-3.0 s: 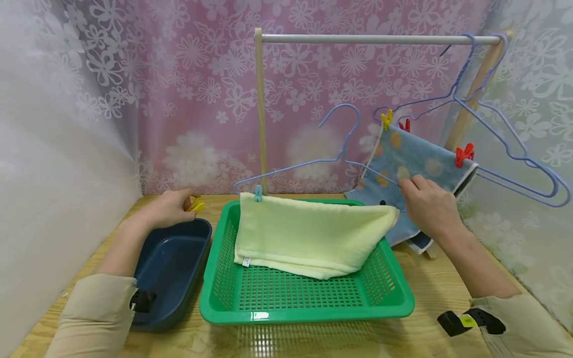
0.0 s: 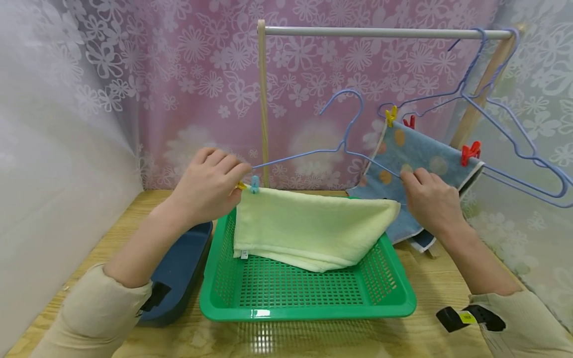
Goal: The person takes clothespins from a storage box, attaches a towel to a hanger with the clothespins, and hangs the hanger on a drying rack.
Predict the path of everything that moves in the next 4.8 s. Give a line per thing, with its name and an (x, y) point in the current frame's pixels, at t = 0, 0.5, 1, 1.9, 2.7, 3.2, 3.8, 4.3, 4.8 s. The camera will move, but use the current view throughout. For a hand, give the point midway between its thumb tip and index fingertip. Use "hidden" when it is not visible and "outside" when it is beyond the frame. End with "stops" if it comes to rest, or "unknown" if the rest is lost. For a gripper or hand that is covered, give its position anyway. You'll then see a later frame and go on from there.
yellow clothespin: (241, 186) (276, 183) (304, 187) (347, 198) hidden hidden hidden hidden hidden
left hand: (247, 177) (280, 180) (305, 174) (352, 188) (383, 189) (399, 192) (399, 204) stops

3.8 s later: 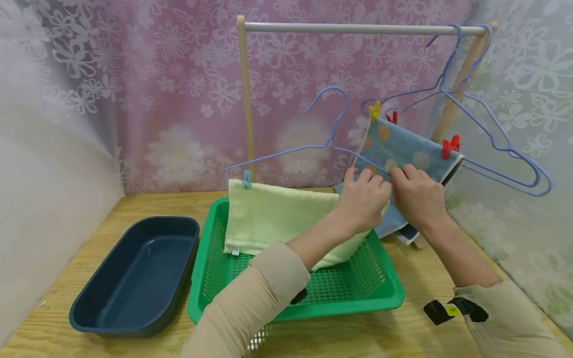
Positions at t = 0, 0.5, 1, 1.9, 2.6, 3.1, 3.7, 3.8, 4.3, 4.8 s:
light blue wire hanger: (329, 146) (330, 146) (330, 147) (327, 148) (324, 145) (325, 146) (333, 135) (337, 130) (359, 115) (391, 100)
pale yellow towel: (300, 220) (301, 220) (299, 221) (298, 221) (295, 221) (294, 217) (307, 226) (310, 218) (325, 201) (348, 194)
yellow clothespin: hidden hidden hidden hidden hidden hidden (379, 190) (381, 188) (399, 182) (432, 174)
light blue clothespin: (246, 179) (247, 178) (245, 182) (244, 183) (239, 185) (240, 183) (245, 174) (247, 167) (264, 142) (287, 133)
left hand: (384, 200) (384, 198) (382, 198) (383, 195) (383, 194) (374, 195) (334, 180) (320, 177) (275, 164) (251, 157)
right hand: (402, 178) (402, 177) (402, 176) (400, 175) (397, 174) (396, 172) (405, 168) (408, 166) (430, 159) (472, 150)

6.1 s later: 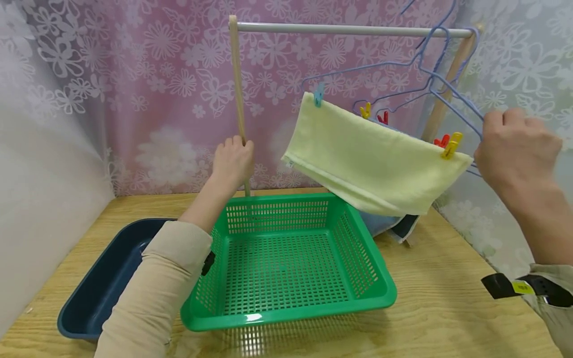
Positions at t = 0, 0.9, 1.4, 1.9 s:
light blue wire hanger: (416, 64) (388, 70) (381, 85) (379, 85)
pale yellow towel: (374, 161) (364, 162) (365, 169) (361, 168)
yellow clothespin: (452, 146) (423, 141) (411, 153) (407, 154)
light blue clothespin: (319, 94) (316, 98) (322, 110) (320, 109)
right hand: (503, 134) (465, 129) (449, 142) (442, 148)

